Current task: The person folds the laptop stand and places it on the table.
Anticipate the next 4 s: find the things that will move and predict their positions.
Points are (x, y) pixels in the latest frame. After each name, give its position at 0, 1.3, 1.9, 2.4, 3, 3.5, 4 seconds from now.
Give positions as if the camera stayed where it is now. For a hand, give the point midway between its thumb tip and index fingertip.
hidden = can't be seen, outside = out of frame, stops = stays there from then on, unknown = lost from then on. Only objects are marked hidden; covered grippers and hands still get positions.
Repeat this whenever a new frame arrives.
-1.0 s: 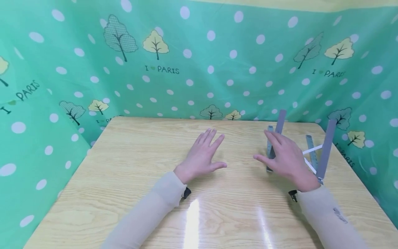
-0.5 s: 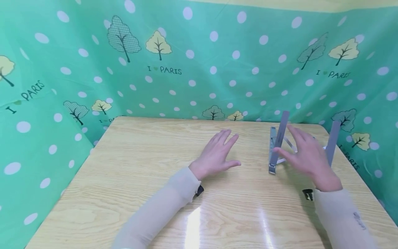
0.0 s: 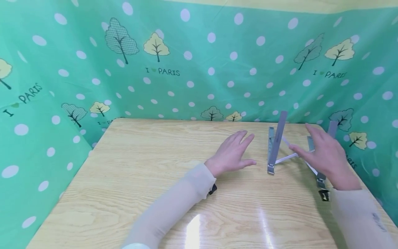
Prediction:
left hand: (254, 149) (273, 145) (275, 146) (277, 143) (276, 140) (274, 140) (269, 139)
right hand: (299, 135) (328, 141) (332, 142) (332, 143) (332, 146) (329, 145) (323, 145)

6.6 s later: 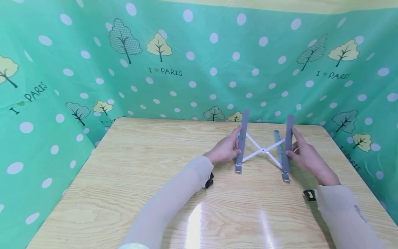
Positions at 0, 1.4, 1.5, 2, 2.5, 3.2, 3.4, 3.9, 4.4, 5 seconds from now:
gray folding laptop stand: (264, 149) (251, 148) (250, 148) (250, 149) (250, 148) (250, 149) (249, 148) (246, 149) (242, 150) (239, 149)
left hand: (240, 139) (226, 139) (226, 139) (227, 133) (227, 131) (226, 131) (225, 131) (222, 132) (218, 133) (214, 133)
right hand: (291, 140) (277, 138) (276, 138) (278, 134) (277, 130) (277, 131) (276, 131) (273, 133) (268, 133) (264, 133)

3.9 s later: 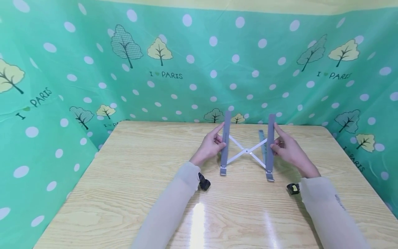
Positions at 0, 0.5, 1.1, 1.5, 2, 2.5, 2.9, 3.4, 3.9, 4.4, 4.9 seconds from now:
gray folding laptop stand: (247, 150) (243, 151) (240, 151) (237, 151) (232, 150) (229, 150) (226, 151) (223, 150) (220, 150) stops
left hand: (222, 134) (218, 135) (215, 135) (212, 135) (207, 135) (203, 135) (200, 135) (197, 136) (194, 136) (191, 136) (190, 137)
right hand: (273, 134) (269, 134) (265, 134) (261, 133) (256, 133) (252, 133) (249, 133) (246, 133) (242, 132) (239, 132) (240, 135)

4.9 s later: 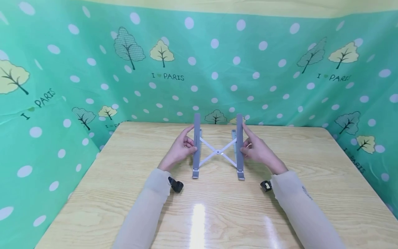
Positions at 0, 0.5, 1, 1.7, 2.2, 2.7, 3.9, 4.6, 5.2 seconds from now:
left hand: (192, 137) (191, 139) (192, 138) (192, 138) (192, 139) (199, 140) (207, 142) stops
right hand: (241, 136) (241, 137) (241, 137) (241, 137) (240, 137) (231, 139) (220, 141) stops

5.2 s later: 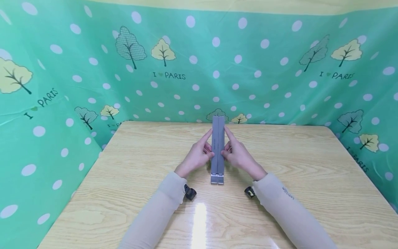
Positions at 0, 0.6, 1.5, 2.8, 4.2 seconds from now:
left hand: (210, 142) (212, 147) (211, 167) (201, 164) (200, 165)
right hand: (222, 139) (226, 136) (222, 128) (226, 132) (226, 129)

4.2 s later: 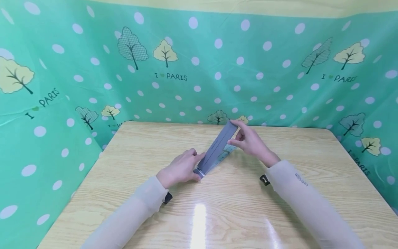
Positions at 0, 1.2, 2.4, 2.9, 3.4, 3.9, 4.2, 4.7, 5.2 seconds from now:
left hand: (201, 167) (191, 157) (182, 158) (183, 152) (185, 149) (190, 151) stops
right hand: (228, 131) (230, 137) (234, 138) (234, 145) (231, 150) (232, 144) (231, 148) (230, 149) (229, 151)

